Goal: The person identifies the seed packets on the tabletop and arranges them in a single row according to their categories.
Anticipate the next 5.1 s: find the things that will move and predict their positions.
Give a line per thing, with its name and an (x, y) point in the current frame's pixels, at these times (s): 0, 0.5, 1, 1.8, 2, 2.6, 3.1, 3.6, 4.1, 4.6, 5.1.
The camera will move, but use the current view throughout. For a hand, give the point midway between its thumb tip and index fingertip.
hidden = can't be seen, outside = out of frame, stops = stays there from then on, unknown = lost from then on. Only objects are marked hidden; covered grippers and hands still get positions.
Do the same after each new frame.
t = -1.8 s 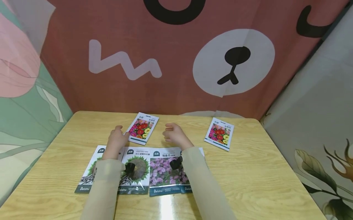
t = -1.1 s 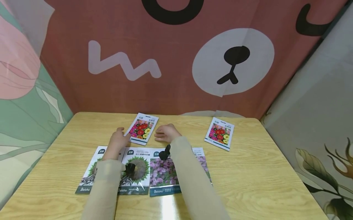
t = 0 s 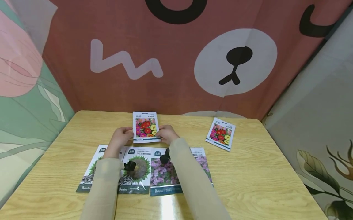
white seed packet with multicolored flowers: (146, 127) (149, 126) (153, 126) (177, 131) (184, 136) (200, 144) (210, 153) (216, 161) (220, 167) (221, 169) (221, 170)
left hand: (134, 131) (138, 130) (141, 129) (164, 134) (171, 138) (186, 147) (197, 158) (204, 165) (208, 168) (208, 171) (209, 172)
right hand: (156, 132) (160, 131) (166, 131) (192, 134) (200, 136) (216, 137) (224, 146) (228, 153) (233, 162) stops

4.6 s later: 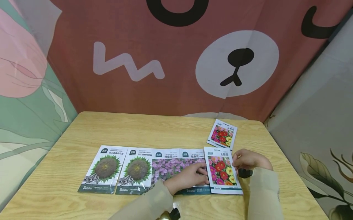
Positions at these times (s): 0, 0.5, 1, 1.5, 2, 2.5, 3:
left hand: (209, 172) (209, 173) (210, 174) (206, 165) (199, 149) (202, 139) unknown
right hand: (235, 165) (236, 165) (235, 165) (237, 159) (239, 145) (240, 135) unknown

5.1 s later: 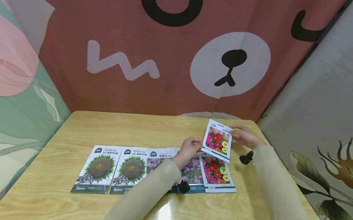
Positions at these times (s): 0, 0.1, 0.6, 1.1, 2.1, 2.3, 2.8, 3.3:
white seed packet with multicolored flowers: (217, 141) (219, 142) (229, 151) (236, 160) (240, 170) (240, 170) (241, 171) hidden
left hand: (204, 144) (206, 146) (219, 159) (228, 170) (234, 177) (233, 177) (232, 181) unknown
right hand: (231, 130) (232, 130) (239, 136) (243, 142) (244, 151) stops

